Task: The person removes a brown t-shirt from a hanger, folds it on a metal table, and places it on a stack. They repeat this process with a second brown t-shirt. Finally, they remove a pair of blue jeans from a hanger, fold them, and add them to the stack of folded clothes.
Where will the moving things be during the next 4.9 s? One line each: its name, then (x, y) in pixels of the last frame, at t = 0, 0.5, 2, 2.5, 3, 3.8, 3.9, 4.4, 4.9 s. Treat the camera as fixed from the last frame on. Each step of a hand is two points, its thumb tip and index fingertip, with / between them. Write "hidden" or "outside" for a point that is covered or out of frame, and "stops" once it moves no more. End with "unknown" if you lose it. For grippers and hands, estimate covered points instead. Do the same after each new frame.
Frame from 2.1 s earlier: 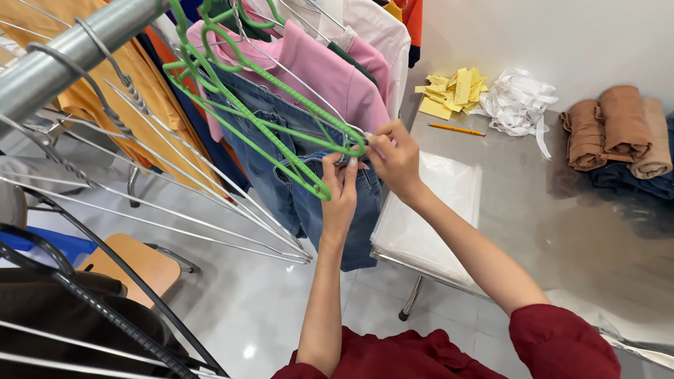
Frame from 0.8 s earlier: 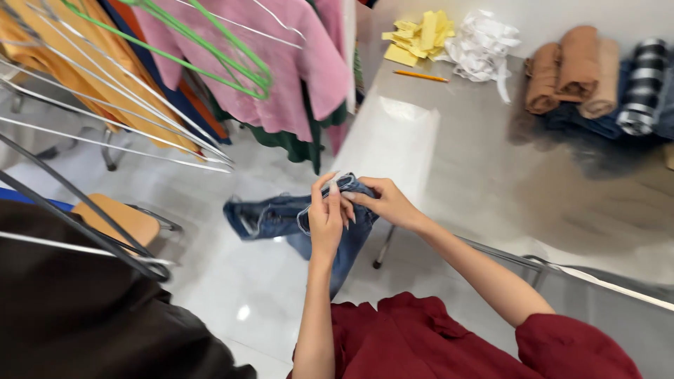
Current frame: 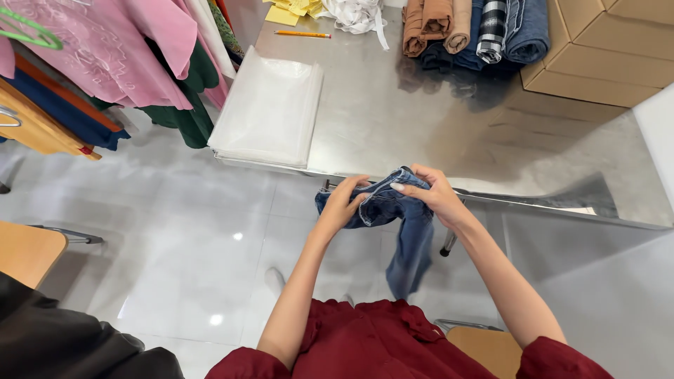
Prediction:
blue jeans: (392, 216) (407, 216) (390, 205) (382, 189) (375, 197) (383, 206) (381, 216) (396, 220) (414, 185)
left hand: (369, 195)/(370, 178) (315, 200)/(310, 194) (311, 172)/(298, 171) (346, 148)/(335, 152) (340, 155)/(337, 169) (416, 183)/(422, 174) (418, 187)/(433, 176) (397, 201)/(368, 141) (422, 152)/(410, 145)
right hand: (395, 186)/(407, 188) (445, 167)/(456, 167) (449, 149)/(451, 154) (430, 145)/(415, 155) (399, 153)/(400, 151) (385, 221)/(405, 181) (389, 207)/(399, 179) (422, 203)/(430, 183) (434, 160)/(439, 142)

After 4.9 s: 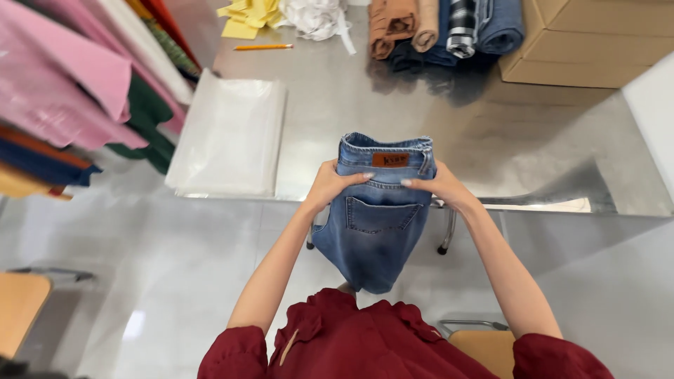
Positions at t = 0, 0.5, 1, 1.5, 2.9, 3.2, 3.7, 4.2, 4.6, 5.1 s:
blue jeans: (377, 213) (395, 127) (391, 110) (387, 123) (379, 151) (379, 155) (377, 152) (381, 138) stops
left hand: (380, 178)/(369, 169) (403, 63)/(390, 66) (394, 50)/(388, 40) (381, 62)/(380, 46) (362, 97)/(356, 86) (369, 128)/(370, 101) (367, 114)/(370, 87) (370, 83)/(374, 77) (367, 105)/(377, 80) (381, 116)/(379, 87)
right hand: (395, 184)/(401, 162) (415, 63)/(424, 61) (412, 48)/(419, 42) (407, 69)/(412, 53) (390, 129)/(388, 103) (391, 123)/(390, 94) (398, 107)/(393, 88) (404, 80)/(397, 73) (400, 84)/(396, 71) (391, 99)/(393, 85)

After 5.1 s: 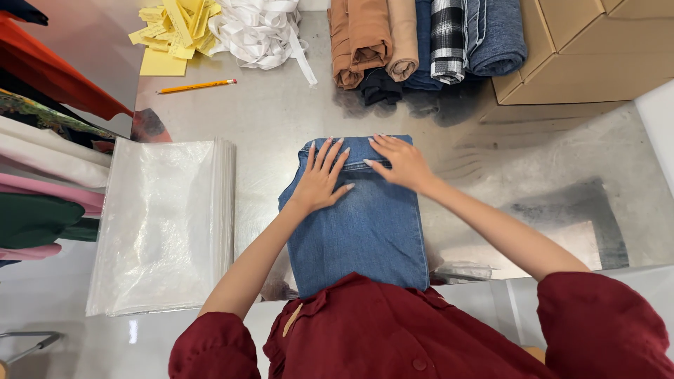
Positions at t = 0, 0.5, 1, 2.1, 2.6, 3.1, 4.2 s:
blue jeans: (354, 211) (359, 218) (358, 220) (372, 221) (374, 199) (371, 194) (378, 204)
left hand: (355, 186)/(350, 150) (351, 206)/(354, 184) (348, 205)/(343, 158) (356, 176)/(363, 165) (358, 167)/(371, 141) (368, 174)/(368, 140) (358, 175)/(358, 149)
right hand: (366, 163)/(368, 142) (368, 197)/(354, 150) (371, 195)/(357, 154) (393, 200)/(383, 164) (389, 169)/(385, 137) (388, 151)/(382, 134) (394, 174)/(384, 136)

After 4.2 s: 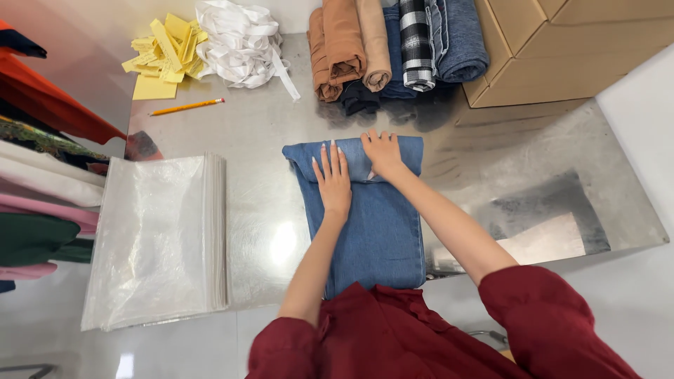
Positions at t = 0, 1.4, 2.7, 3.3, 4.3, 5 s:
blue jeans: (363, 202) (365, 204) (360, 201) (357, 190) stops
left hand: (342, 175)/(339, 150) (342, 192)/(332, 152) (342, 183)/(336, 148) (330, 173)/(321, 134) (321, 184)/(313, 151) (339, 178)/(325, 132)
right hand: (377, 174)/(365, 138) (377, 183)/(368, 163) (379, 170)/(378, 143) (368, 152)/(362, 122) (384, 154)/(367, 138) (360, 173)/(354, 131)

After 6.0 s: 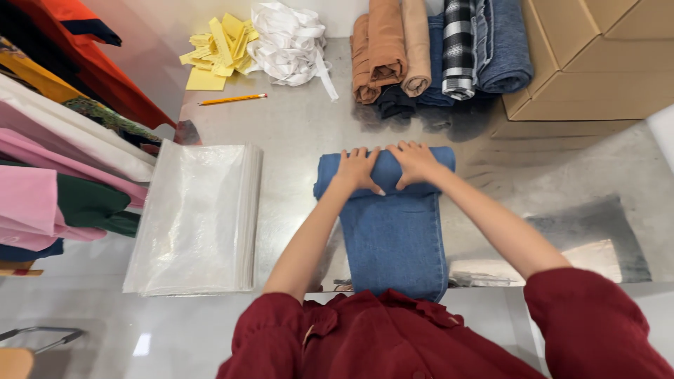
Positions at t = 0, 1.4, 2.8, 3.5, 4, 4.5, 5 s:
blue jeans: (388, 205) (389, 193) (396, 190) (393, 182) (391, 185) (401, 202) (401, 169)
left hand: (380, 195)/(378, 147) (377, 175)/(387, 159) (393, 199)/(402, 184) (363, 213)/(378, 177) (375, 196)/(365, 204) (396, 184)/(378, 204) (422, 157)/(386, 170)
right hand: (399, 190)/(387, 148) (402, 195)/(396, 152) (399, 206)/(381, 164) (374, 200)/(397, 158) (385, 185)/(392, 162) (402, 190)/(409, 185) (410, 182)/(425, 151)

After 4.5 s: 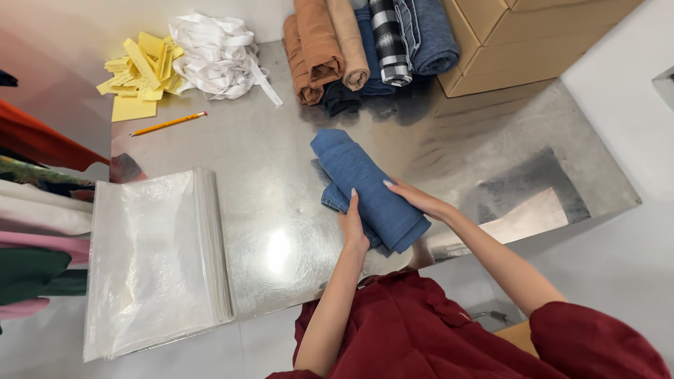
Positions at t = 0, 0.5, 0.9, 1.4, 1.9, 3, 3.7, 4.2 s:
blue jeans: (370, 192) (363, 159) (384, 52) outside (429, 9) stops
left hand: (363, 176)/(348, 198) (383, 144)/(349, 163) (415, 17)/(372, 34) outside (410, 14)/(391, 18) (296, 235)/(282, 219) (288, 237)/(281, 224) (285, 236)/(278, 223)
right hand: (370, 180)/(375, 174) (375, 171)/(383, 137) (417, 69)/(433, 44) (440, 2)/outside (458, 1)/outside (436, 194)/(439, 180) (436, 203)/(432, 189) (432, 204)/(427, 189)

